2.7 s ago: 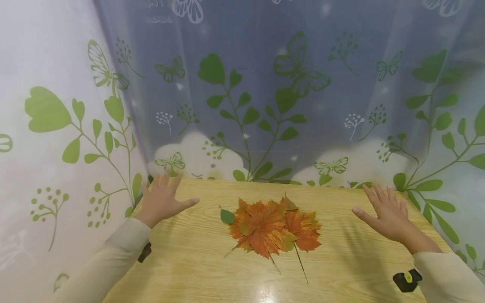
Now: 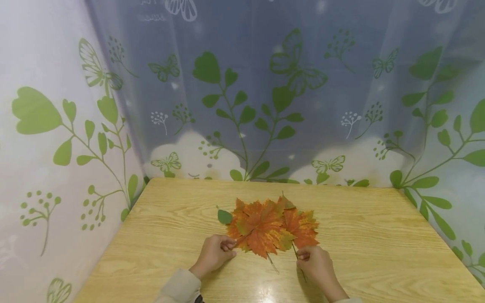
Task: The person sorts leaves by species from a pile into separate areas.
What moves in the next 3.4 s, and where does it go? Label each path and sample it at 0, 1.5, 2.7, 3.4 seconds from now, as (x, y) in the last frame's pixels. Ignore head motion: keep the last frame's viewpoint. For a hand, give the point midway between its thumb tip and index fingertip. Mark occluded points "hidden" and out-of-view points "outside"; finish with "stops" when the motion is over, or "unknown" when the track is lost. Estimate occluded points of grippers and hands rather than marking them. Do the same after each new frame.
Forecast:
orange maple leaf: (300, 228) (302, 228) (303, 226) (314, 214)
right hand: (295, 253) (298, 253) (292, 247) (313, 241)

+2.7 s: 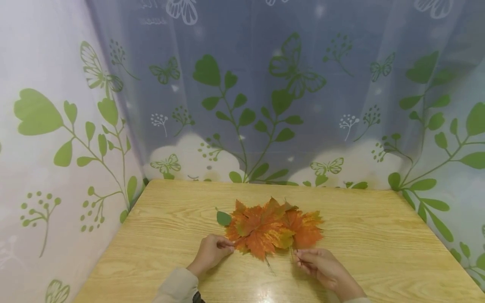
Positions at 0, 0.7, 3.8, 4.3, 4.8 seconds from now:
orange maple leaf: (302, 227) (313, 215) (389, 217) hidden hidden
right hand: (291, 249) (312, 242) (405, 255) unknown

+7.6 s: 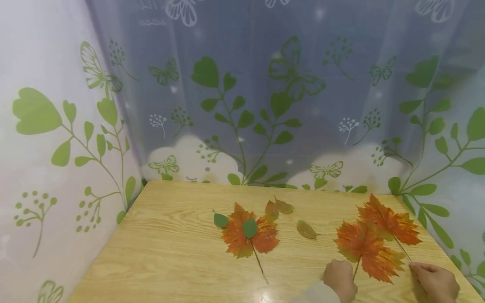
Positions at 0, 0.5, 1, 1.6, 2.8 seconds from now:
orange maple leaf: hidden (369, 249) (369, 249) (352, 232) hidden

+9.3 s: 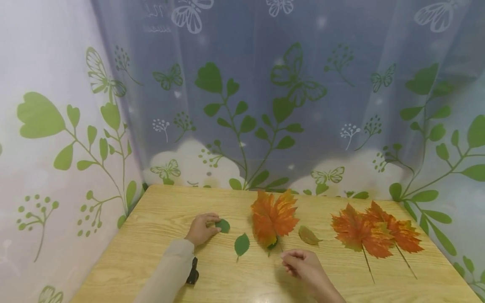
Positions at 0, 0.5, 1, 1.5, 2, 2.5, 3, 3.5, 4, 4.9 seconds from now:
orange maple leaf: (274, 216) (293, 204) (333, 206) (338, 227) (335, 226) stops
right hand: (278, 250) (298, 238) (335, 240) (341, 257) (337, 259) (336, 258) (336, 259) (338, 258) (299, 233) (274, 235)

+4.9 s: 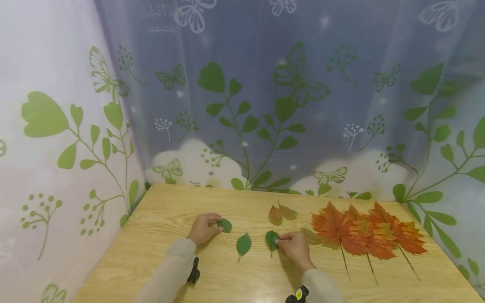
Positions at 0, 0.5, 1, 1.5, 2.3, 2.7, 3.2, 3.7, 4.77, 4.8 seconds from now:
small green leaf: (225, 226) (225, 226) (225, 226) (227, 227) (228, 218) (223, 212) (203, 222) (195, 240) stops
small green leaf: (272, 241) (272, 240) (272, 241) (272, 240) (272, 240) (272, 241) (272, 240) (272, 241) (258, 229) (254, 229)
left hand: (224, 220) (221, 212) (220, 212) (218, 215) (218, 214) (213, 213) (196, 225) (190, 251) stops
right hand: (276, 236) (276, 236) (276, 236) (276, 236) (276, 236) (275, 236) (275, 236) (275, 236) (261, 227) (258, 227)

